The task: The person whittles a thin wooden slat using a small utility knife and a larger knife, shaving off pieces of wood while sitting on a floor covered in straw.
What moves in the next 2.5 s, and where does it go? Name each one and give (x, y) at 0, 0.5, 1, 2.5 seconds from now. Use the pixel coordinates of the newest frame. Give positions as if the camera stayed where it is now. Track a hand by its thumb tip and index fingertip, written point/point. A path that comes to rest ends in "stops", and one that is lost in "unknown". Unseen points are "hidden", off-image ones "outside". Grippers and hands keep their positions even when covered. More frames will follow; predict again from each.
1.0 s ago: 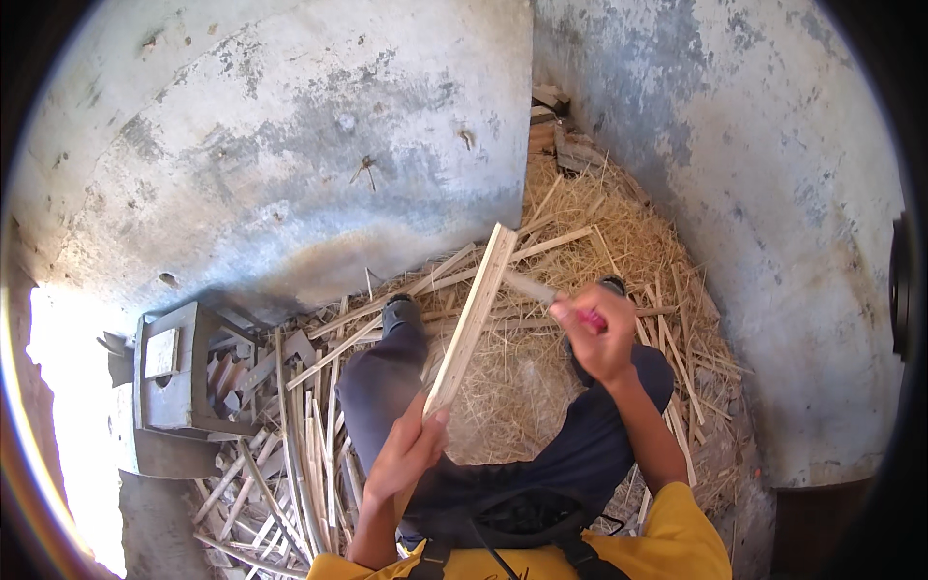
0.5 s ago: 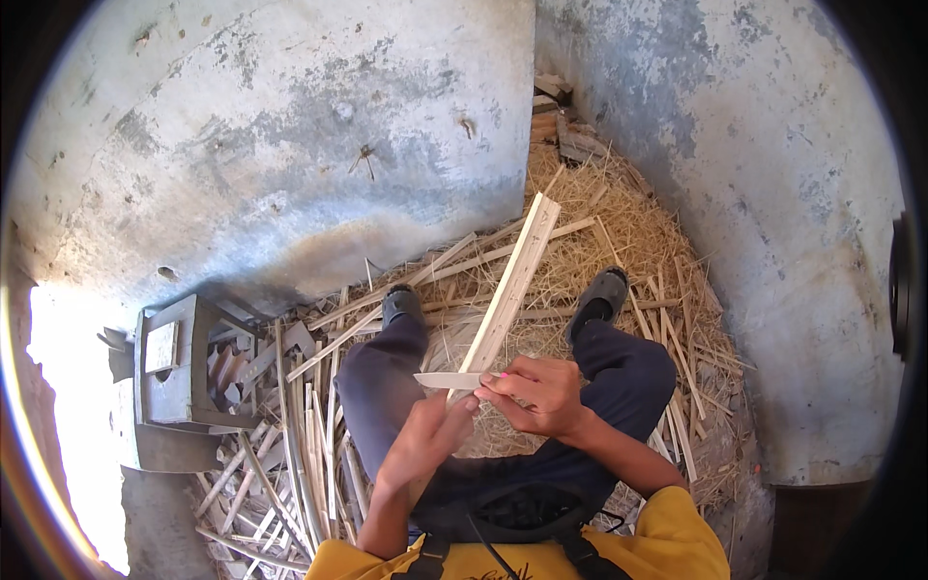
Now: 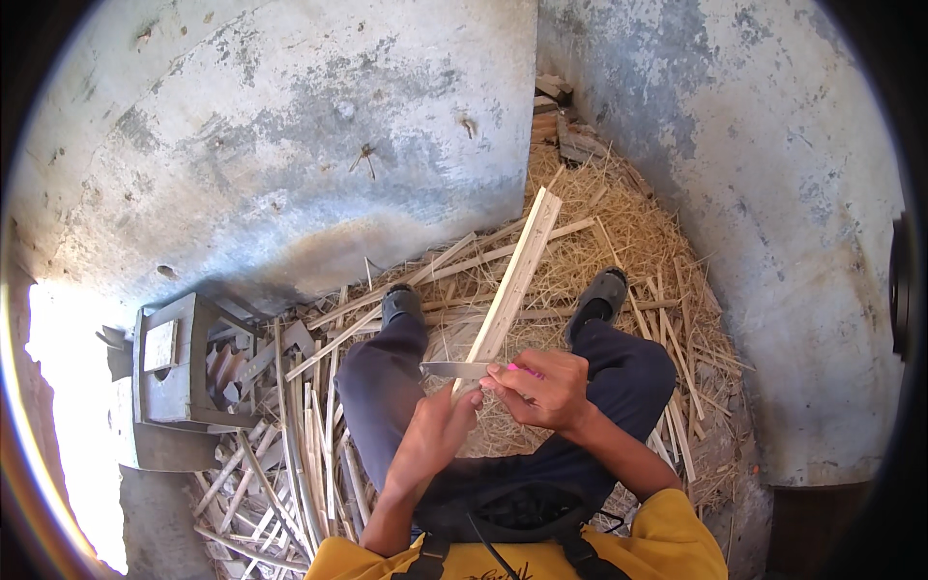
thin pale wooden slat: (508, 297) (484, 342) (509, 304) (472, 325)
knife with pink handle: (478, 371) (599, 256) (479, 384) (600, 265)
left hand: (476, 395)/(473, 404) (458, 430)/(460, 436) (474, 405)/(470, 416) (446, 413)/(444, 429)
right hand: (488, 380)/(494, 376) (600, 263)/(600, 268) (490, 393)/(499, 390) (597, 275)/(601, 275)

